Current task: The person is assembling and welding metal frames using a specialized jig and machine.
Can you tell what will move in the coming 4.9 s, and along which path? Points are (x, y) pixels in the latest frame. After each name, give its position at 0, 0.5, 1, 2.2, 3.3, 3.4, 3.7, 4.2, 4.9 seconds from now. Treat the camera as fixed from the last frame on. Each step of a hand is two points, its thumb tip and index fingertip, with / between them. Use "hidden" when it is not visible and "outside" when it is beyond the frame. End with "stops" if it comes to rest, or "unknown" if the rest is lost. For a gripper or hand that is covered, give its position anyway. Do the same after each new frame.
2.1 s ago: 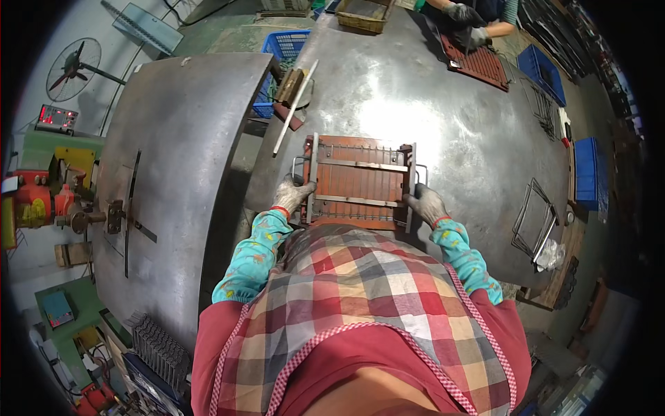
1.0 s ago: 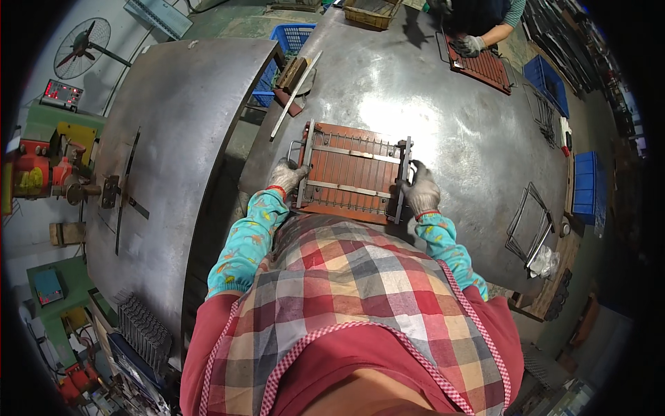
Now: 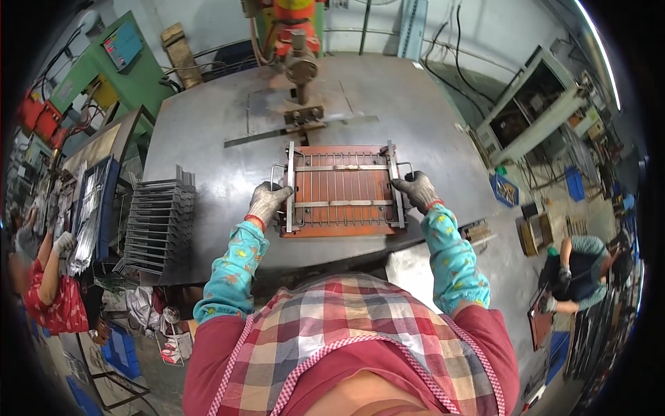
red-brown welding jig board: (341, 190) (317, 152) (332, 149) (295, 161) (315, 158) (316, 159) (319, 151) (330, 151) (307, 156)
H-shaped metal clamp frame: (342, 186) (311, 142) (326, 139) (290, 148) (312, 152) (313, 152) (316, 143) (326, 142) (304, 147)
wire grid rack: (341, 188) (320, 152) (335, 150) (297, 163) (318, 161) (319, 162) (321, 153) (332, 153) (309, 159)
left hand: (292, 189)/(283, 193) (272, 154)/(264, 161) (287, 153)/(278, 161) (230, 148)/(231, 158) (268, 157)/(244, 152) (270, 158)/(245, 153) (273, 152)/(247, 147) (286, 153)/(262, 151) (258, 158)/(247, 157)
right hand: (393, 181)/(408, 182) (363, 134)/(376, 135) (376, 134)/(387, 137) (344, 139)/(359, 135) (366, 147)/(383, 137) (368, 148)/(385, 138) (369, 130)/(383, 120) (376, 127)/(387, 122) (353, 133)/(370, 125)

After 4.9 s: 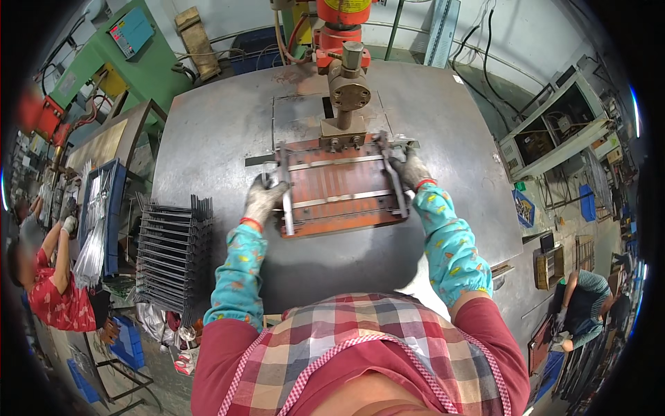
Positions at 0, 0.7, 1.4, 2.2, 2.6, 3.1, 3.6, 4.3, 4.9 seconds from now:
red-brown welding jig board: (338, 184) (334, 202) (338, 217) (341, 220) (340, 225) (339, 229) (342, 226) (342, 226) (346, 222)
H-shaped metal clamp frame: (339, 180) (333, 200) (479, 182) (478, 198) stops
wire grid rack: (338, 182) (334, 199) (339, 215) (341, 218) (341, 223) (339, 227) (341, 226) (148, 246) (168, 245)
left hand: (284, 183)/(270, 177) (272, 207)/(268, 210) (277, 178)/(265, 180) (276, 180)/(266, 188) (278, 181)/(271, 187) (275, 192)/(261, 193) (300, 224)/(285, 219) (132, 294)/(139, 287) (147, 287)/(149, 293)
right hand: (389, 160)/(407, 149) (382, 185)/(389, 169) (514, 206)/(519, 196) (378, 153)/(390, 149) (386, 150)/(391, 153) (381, 163)/(391, 159) (395, 146)/(394, 142) (428, 176)/(425, 169) (426, 188)/(423, 182)

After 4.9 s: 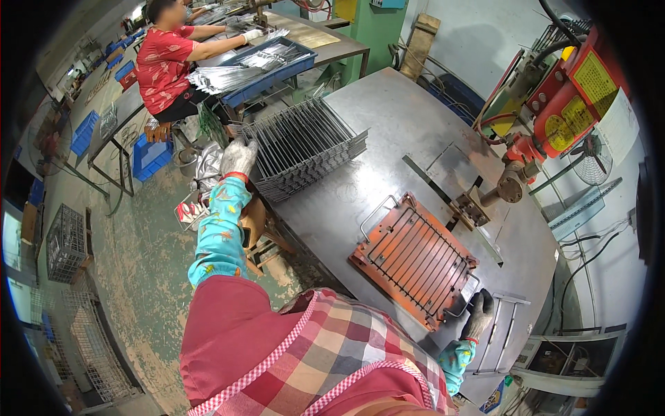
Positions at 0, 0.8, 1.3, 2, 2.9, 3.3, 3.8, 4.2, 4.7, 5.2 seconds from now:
red-brown welding jig board: (417, 261) (415, 264) (384, 338) outside outside outside outside stops
left hand: (252, 139)/(243, 144) (344, 167)/(336, 152) (383, 287)/(375, 290) (382, 415)/(381, 410) (381, 408)/(379, 401) (377, 409)/(379, 397) outside/(375, 409) stops
right hand: (481, 295)/(481, 291) (467, 306)/(465, 303) (400, 392)/(401, 391) outside outside outside outside outside outside outside

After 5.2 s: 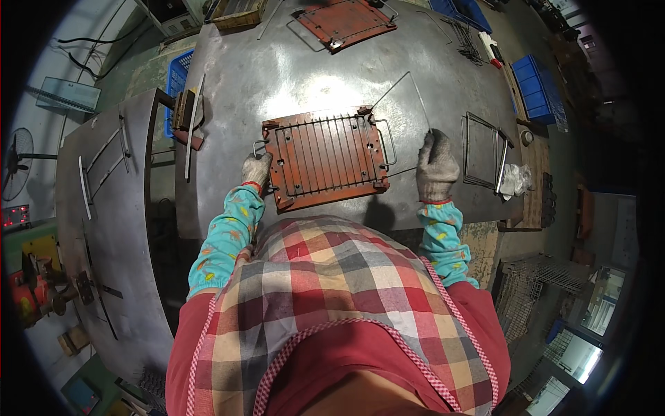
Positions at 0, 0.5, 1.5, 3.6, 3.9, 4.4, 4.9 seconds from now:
U-shaped bent wire: (424, 109) (368, 129) (373, 145) (388, 142) (373, 147) (381, 146) (378, 142)
left hand: (270, 153)/(258, 160) (265, 151)/(259, 160) (284, 169)/(284, 169) (264, 168)/(265, 173) (249, 180)/(252, 182) (274, 180)/(265, 159) (280, 172)/(270, 144)
right hand: (429, 138)/(434, 133) (400, 153)/(398, 139) (370, 141)/(375, 133) (407, 147)/(403, 145) (374, 132)/(375, 128) (381, 146)/(391, 136) (371, 147)/(380, 139)

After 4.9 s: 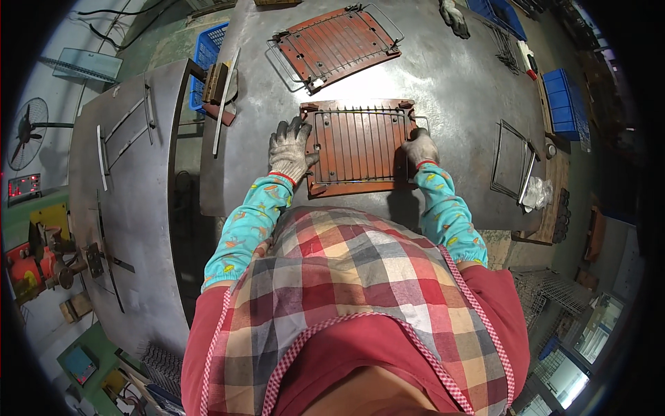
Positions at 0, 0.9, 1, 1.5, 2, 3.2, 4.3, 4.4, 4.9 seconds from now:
red-brown welding jig board: (359, 147) (361, 146) (359, 146) (357, 147) (362, 146) (371, 130) (393, 6) stops
red-brown welding jig board: (337, 47) (337, 47) (337, 47) (337, 47) (337, 47) (337, 47) (308, 145) (302, 156) (307, 166)
H-shaped metal clamp frame: (125, 134) (125, 134) (125, 134) (125, 134) (125, 134) (125, 134) (125, 134) (123, 135) (182, 142)
left hand: (314, 156)/(307, 126) (326, 156)/(318, 127) (326, 155)/(318, 126) (322, 157)/(316, 128) (350, 185)/(351, 148) (279, 127)/(257, 116) (290, 172)/(283, 169) (282, 186)/(280, 183) (259, 187)/(258, 189)
right hand: (406, 142)/(416, 135) (411, 112)/(415, 113) (409, 113)/(414, 110) (405, 143)/(431, 131) (408, 142)/(430, 130) (322, 136)/(327, 129) (197, 108)/(204, 79) (159, 110)/(170, 81) (245, 130)/(251, 127)

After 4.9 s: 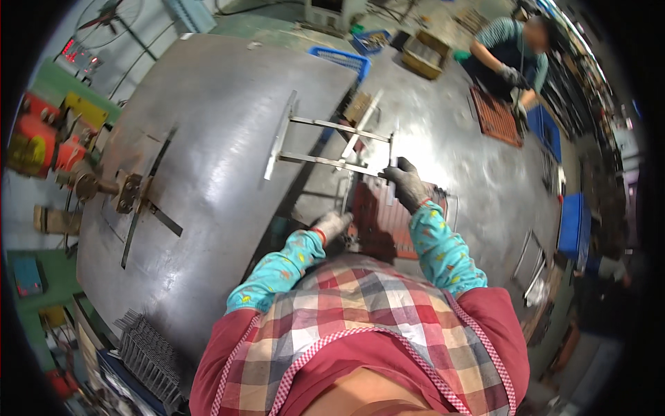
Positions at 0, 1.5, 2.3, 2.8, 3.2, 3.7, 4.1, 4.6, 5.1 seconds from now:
red-brown welding jig board: (397, 218) (391, 209) (172, 212) (170, 197) (174, 190) (169, 203) (157, 228) (138, 230) (148, 220)
H-shaped metal clamp frame: (332, 144) (392, 208) (176, 202) (174, 188) (176, 182) (173, 195) (164, 218) (149, 223) (161, 210)
left hand: (350, 218)/(341, 219) (342, 219)/(327, 220) (157, 252)/(162, 259) (155, 234)/(158, 240) (157, 227)/(160, 235) (152, 241)/(155, 247) (141, 262)/(147, 266) (146, 271)/(151, 262) (133, 252)/(124, 265)
right hand: (388, 168)/(387, 167) (438, 205)/(444, 202) (199, 152)/(208, 132) (191, 141)/(205, 124) (195, 135)/(209, 121) (195, 144)/(207, 124) (179, 175)/(189, 149) (162, 170)/(158, 144) (178, 164)/(184, 133)

